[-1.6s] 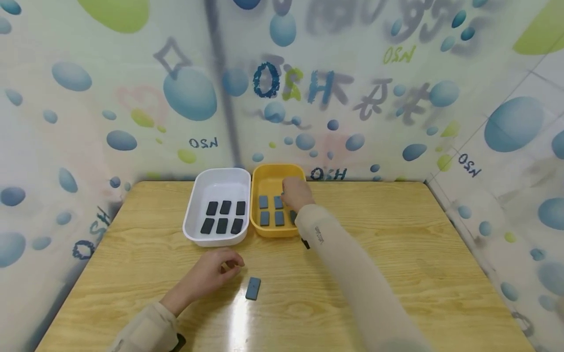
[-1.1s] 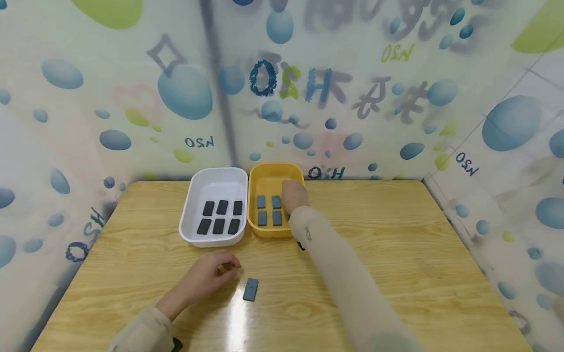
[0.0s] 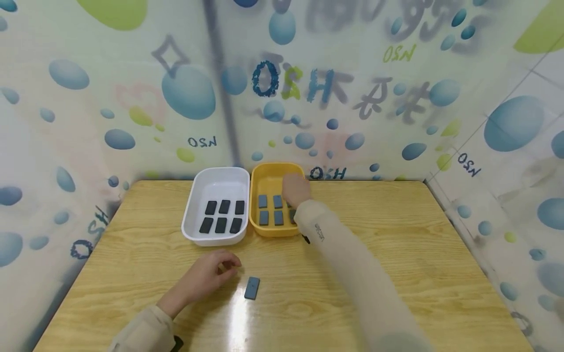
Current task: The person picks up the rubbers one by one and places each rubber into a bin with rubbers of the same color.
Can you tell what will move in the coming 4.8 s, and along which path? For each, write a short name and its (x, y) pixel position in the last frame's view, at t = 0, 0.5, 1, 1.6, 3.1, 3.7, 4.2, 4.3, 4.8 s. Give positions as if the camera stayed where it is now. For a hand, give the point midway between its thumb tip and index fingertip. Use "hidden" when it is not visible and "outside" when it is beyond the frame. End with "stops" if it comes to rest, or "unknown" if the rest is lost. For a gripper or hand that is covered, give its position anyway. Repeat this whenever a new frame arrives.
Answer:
blue-gray rubber: (252, 287) (252, 287) (252, 287) (252, 287) (252, 286) (250, 287) (248, 282) (249, 281) (256, 270)
right hand: (283, 191) (288, 188) (289, 208) (288, 229) (243, 287) (244, 288) (249, 285) (250, 284) (253, 273)

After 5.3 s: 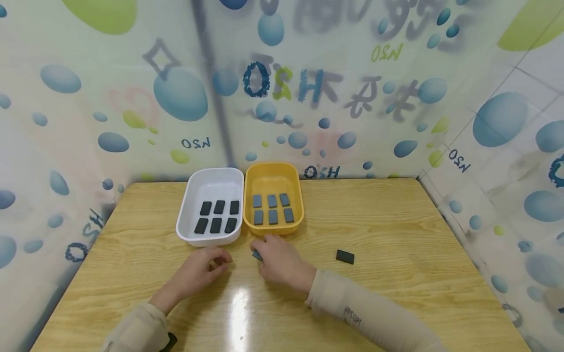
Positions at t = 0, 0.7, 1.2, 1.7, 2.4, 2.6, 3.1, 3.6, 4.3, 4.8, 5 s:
blue-gray rubber: (257, 256) (267, 228) (277, 202) (275, 188) (274, 181) (272, 182) (268, 179) hidden hidden (255, 185) (257, 186)
left hand: (224, 266) (229, 266) (236, 266) (244, 264) (246, 267) (243, 269) (241, 270) (238, 271) (237, 271) (240, 272) (242, 272)
right hand: (253, 259) (263, 229) (273, 205) (270, 189) (269, 182) (266, 186) (263, 182) (254, 181) (251, 187) (252, 181) (255, 176)

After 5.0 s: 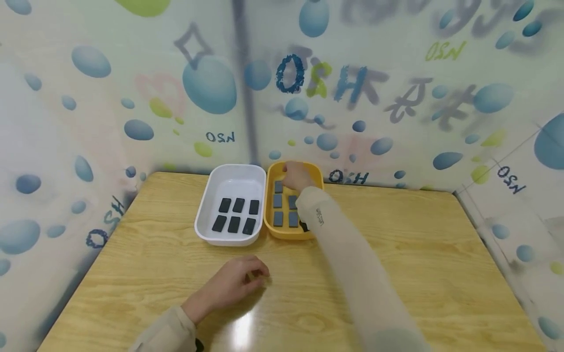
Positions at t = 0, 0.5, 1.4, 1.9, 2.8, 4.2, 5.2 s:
black rubber: (372, 274) (372, 274) (372, 274) (372, 274) (377, 278) (358, 282) (320, 274)
left hand: (261, 280) (277, 276) (328, 277) (358, 278) (374, 283) (354, 285) (315, 275)
right hand: (279, 176) (301, 178) (365, 218) (387, 237) (395, 246) (388, 247) (374, 251)

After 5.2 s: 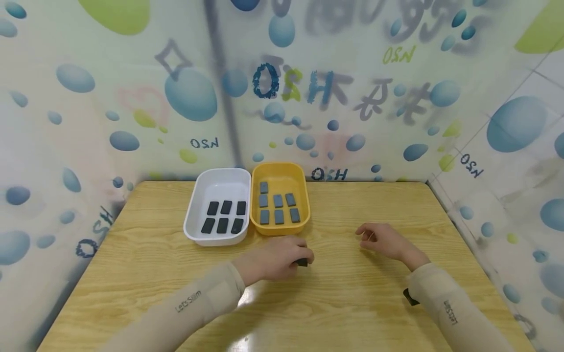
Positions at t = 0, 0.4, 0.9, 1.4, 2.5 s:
black rubber: (301, 262) (280, 248) (254, 224) (229, 205) (224, 182)
left hand: (298, 264) (279, 251) (255, 228) (230, 208) (223, 185)
right hand: (354, 240) (347, 241) (341, 242) (337, 244) (340, 247)

